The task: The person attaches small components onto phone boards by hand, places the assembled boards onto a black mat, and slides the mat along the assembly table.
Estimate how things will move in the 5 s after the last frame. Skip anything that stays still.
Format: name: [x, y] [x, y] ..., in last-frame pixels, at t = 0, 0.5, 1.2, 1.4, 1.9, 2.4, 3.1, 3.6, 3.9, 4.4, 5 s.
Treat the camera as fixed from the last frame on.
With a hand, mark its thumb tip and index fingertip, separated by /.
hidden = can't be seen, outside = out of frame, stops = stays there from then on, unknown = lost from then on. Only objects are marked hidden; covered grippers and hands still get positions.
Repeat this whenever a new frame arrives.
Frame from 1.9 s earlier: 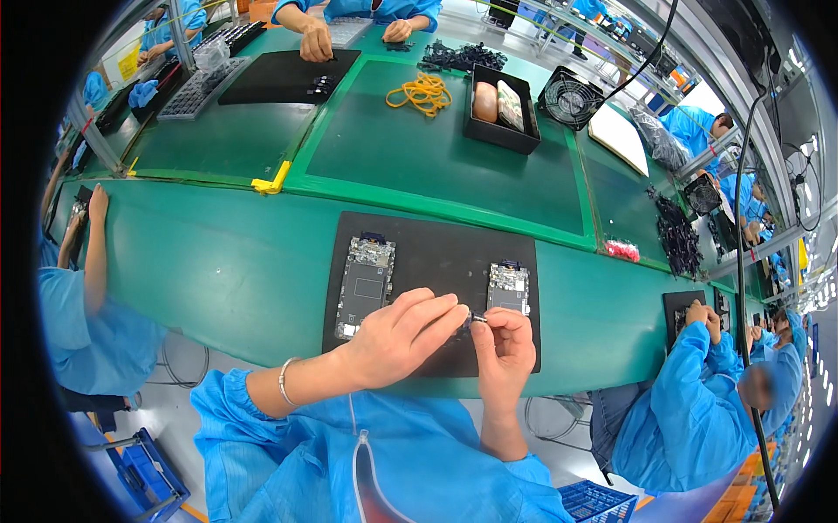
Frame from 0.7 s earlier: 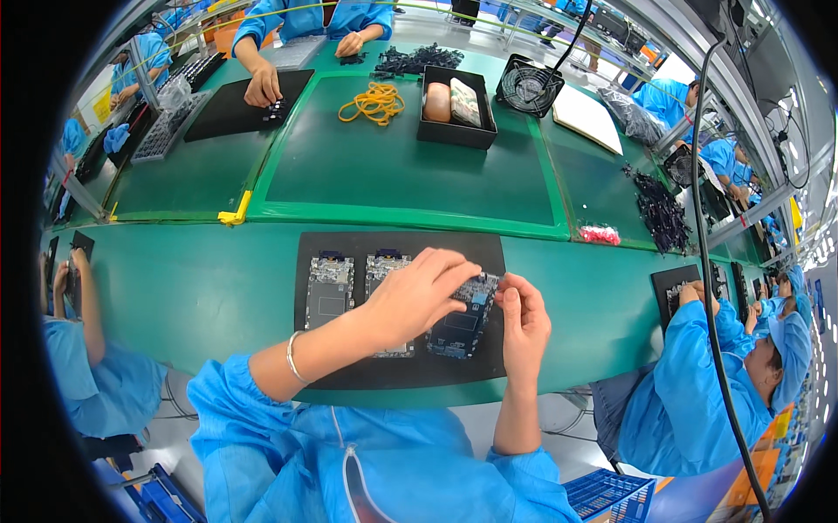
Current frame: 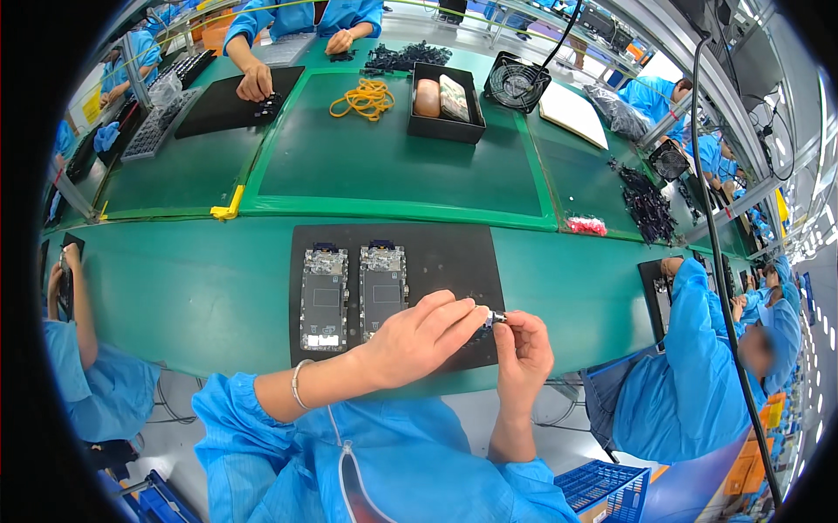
phone board: [325, 297] [325, 297] [325, 297] [325, 297] [325, 297] [325, 297] [325, 297] [325, 297] [325, 297] [319, 305] [307, 315]
phone board: [382, 292] [382, 292] [382, 292] [382, 292] [382, 292] [386, 296] [382, 314] [394, 314] [381, 291] [375, 271] [375, 271]
phone board: [483, 329] [483, 332] [451, 335] [449, 334] [452, 295] [443, 292] stops
left hand: [454, 334]/[483, 310] [451, 336]/[480, 318] [419, 330]/[448, 317] [420, 328]/[447, 315] [452, 277]/[467, 236] [380, 282]/[385, 238] [364, 303]/[369, 257] [370, 307]/[374, 263] [376, 274]/[378, 231] [318, 290]/[321, 248] [308, 303]/[309, 257]
right hand: [495, 329]/[506, 319] [493, 332]/[504, 326] [471, 327]/[471, 318] [469, 323]/[471, 315] [504, 273]/[503, 270] [465, 284]/[463, 282] [403, 276]/[402, 272] [411, 268]/[409, 267] [437, 270]/[434, 268] [377, 277]/[375, 276] [337, 279]/[339, 274]

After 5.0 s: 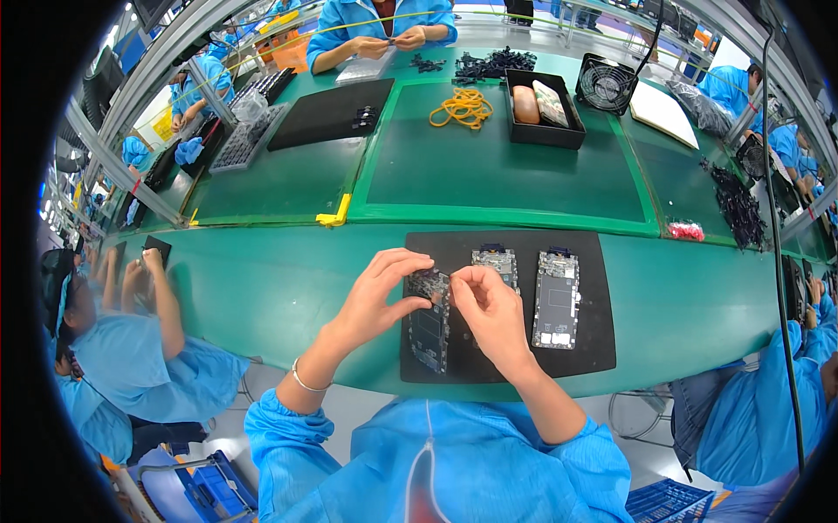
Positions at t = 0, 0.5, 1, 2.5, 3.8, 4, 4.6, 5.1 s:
black work mat: [507, 309] [507, 309] [511, 309] [682, 290] hidden hidden hidden hidden
phone board: [429, 320] [436, 319] [435, 301] [435, 301] hidden hidden hidden hidden
left hand: [423, 308]/[428, 263] [431, 303]/[434, 263] [419, 290]/[415, 245] [481, 229]/[500, 250] [505, 257]/[508, 238] [496, 237]/[505, 246] [497, 235]/[497, 255] [492, 226]/[500, 256]
right hand: [456, 285]/[457, 280] [479, 278]/[476, 277] [640, 237]/[642, 237] [465, 288]/[477, 281] [474, 258]/[483, 252] [475, 273]/[484, 266] [481, 262]/[489, 268] [481, 264]/[487, 268]

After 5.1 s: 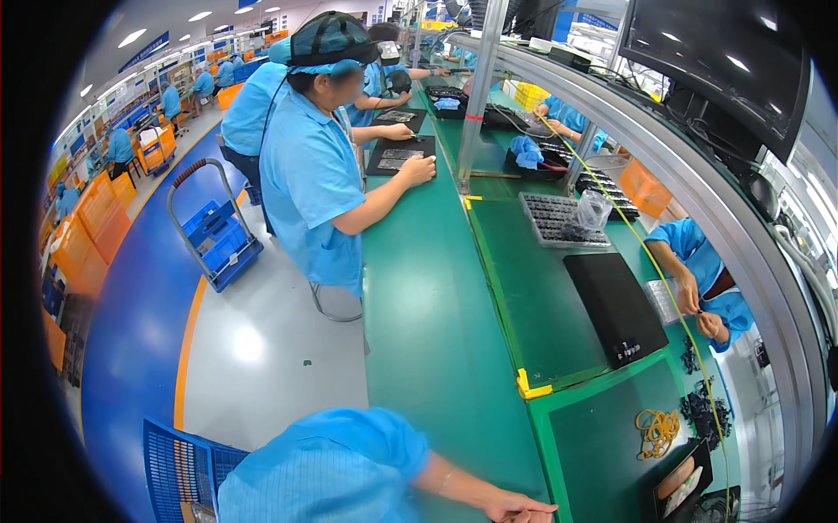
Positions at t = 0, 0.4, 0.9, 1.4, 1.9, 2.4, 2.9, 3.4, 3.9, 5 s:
left hand: [558, 505]/[533, 521] [551, 497]/[542, 517] [555, 487]/[546, 501] [563, 481]/[550, 495] [563, 480]/[554, 496] [568, 488]/[557, 502] [569, 495]/[560, 508] [552, 481]/[550, 497] [546, 481]/[540, 498] [539, 486]/[535, 505]
right hand: [521, 509]/[520, 513] [525, 504]/[525, 506] [535, 491]/[527, 501] [545, 485]/[536, 496] [547, 486]/[537, 497] [550, 490]/[543, 499] [547, 500]/[542, 506] [531, 490]/[531, 498] [524, 489]/[524, 491] [521, 495]/[519, 502]

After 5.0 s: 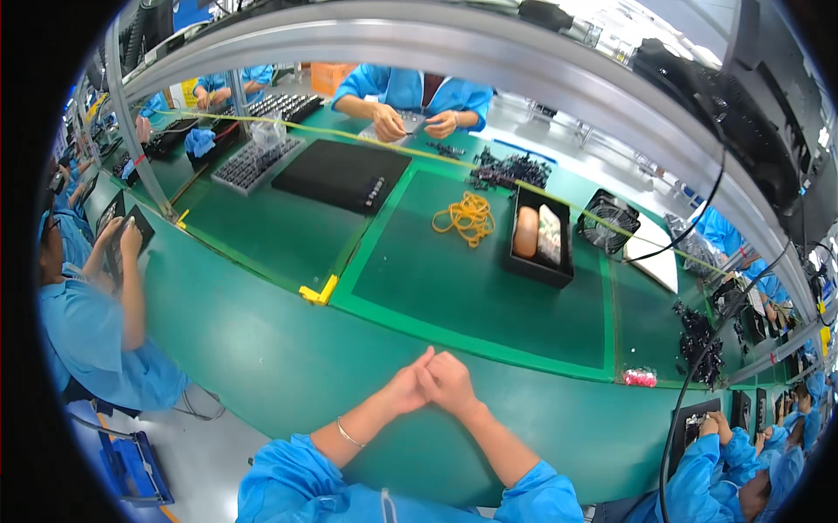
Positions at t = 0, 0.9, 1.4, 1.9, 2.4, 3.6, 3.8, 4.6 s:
black work mat: hidden [202, 307] [202, 307] [202, 307] [235, 330] [411, 407] stops
phone board: hidden [178, 290] [178, 290] [178, 290] [178, 290] [399, 426] [408, 430] [412, 438]
left hand: [427, 349]/[445, 363] [434, 354]/[455, 369] [243, 382]/[231, 368] [222, 373]/[206, 359] [241, 388]/[221, 373] [399, 423]/[402, 400] [400, 430]/[408, 412] [397, 442]/[413, 428]
right hand: [420, 369]/[428, 375] [439, 371]/[447, 379] [350, 382]/[341, 370] [246, 323]/[248, 331] [288, 353]/[296, 358] [429, 418]/[427, 405] [428, 428]/[429, 416] [425, 437]/[433, 431]

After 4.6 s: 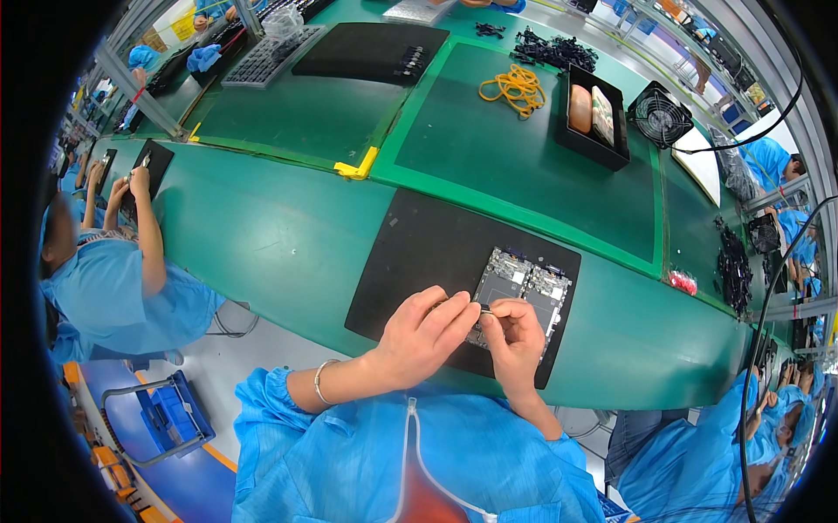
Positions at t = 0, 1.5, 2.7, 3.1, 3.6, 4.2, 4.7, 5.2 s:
phone board: [477, 316] [475, 320] [421, 268] stops
phone board: [498, 290] [498, 290] [498, 307] [513, 311] [515, 315] [517, 320] stops
left hand: [453, 325]/[475, 305] [455, 330]/[474, 313] [492, 304]/[508, 273] [484, 321]/[513, 298] [485, 325]/[512, 305] [485, 331]/[513, 313] stops
right hand: [481, 318]/[491, 311] [481, 323]/[492, 314] [530, 296]/[529, 285] [523, 315]/[531, 305] [522, 319]/[531, 312] [520, 322]/[529, 317] [519, 328]/[532, 321] [520, 330]/[531, 322]

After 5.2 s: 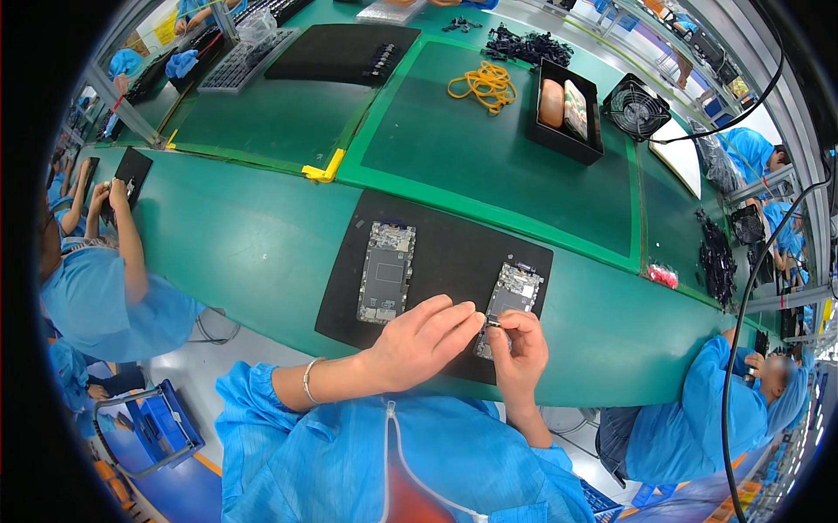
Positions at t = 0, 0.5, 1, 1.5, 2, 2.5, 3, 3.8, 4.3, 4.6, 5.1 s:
phone board: [486, 324] [488, 324] [453, 293] [442, 275] [442, 275] [442, 275] [442, 275] [442, 275] [441, 295] [437, 303] [437, 308]
phone board: [511, 302] [511, 302] [511, 302] [510, 312] [531, 325] [532, 328] [526, 332] [499, 305] [512, 298] stops
left hand: [455, 334]/[479, 316] [457, 334]/[483, 317] [463, 278]/[470, 242] [518, 296]/[527, 261] [510, 325]/[529, 301] [507, 333]/[530, 314] [495, 333]/[516, 319] [514, 290]/[524, 246] [442, 280]/[457, 243] [433, 290]/[450, 253] [433, 292]/[451, 256]
right hand: [490, 329]/[500, 321] [491, 329]/[502, 321] [526, 299]/[533, 284] [560, 293]/[560, 283] [543, 321]/[547, 310] [533, 330]/[546, 322] [533, 333]/[542, 322] [567, 286]/[565, 285] [496, 273]/[494, 272] [472, 269]/[470, 268] [471, 269]/[469, 267]

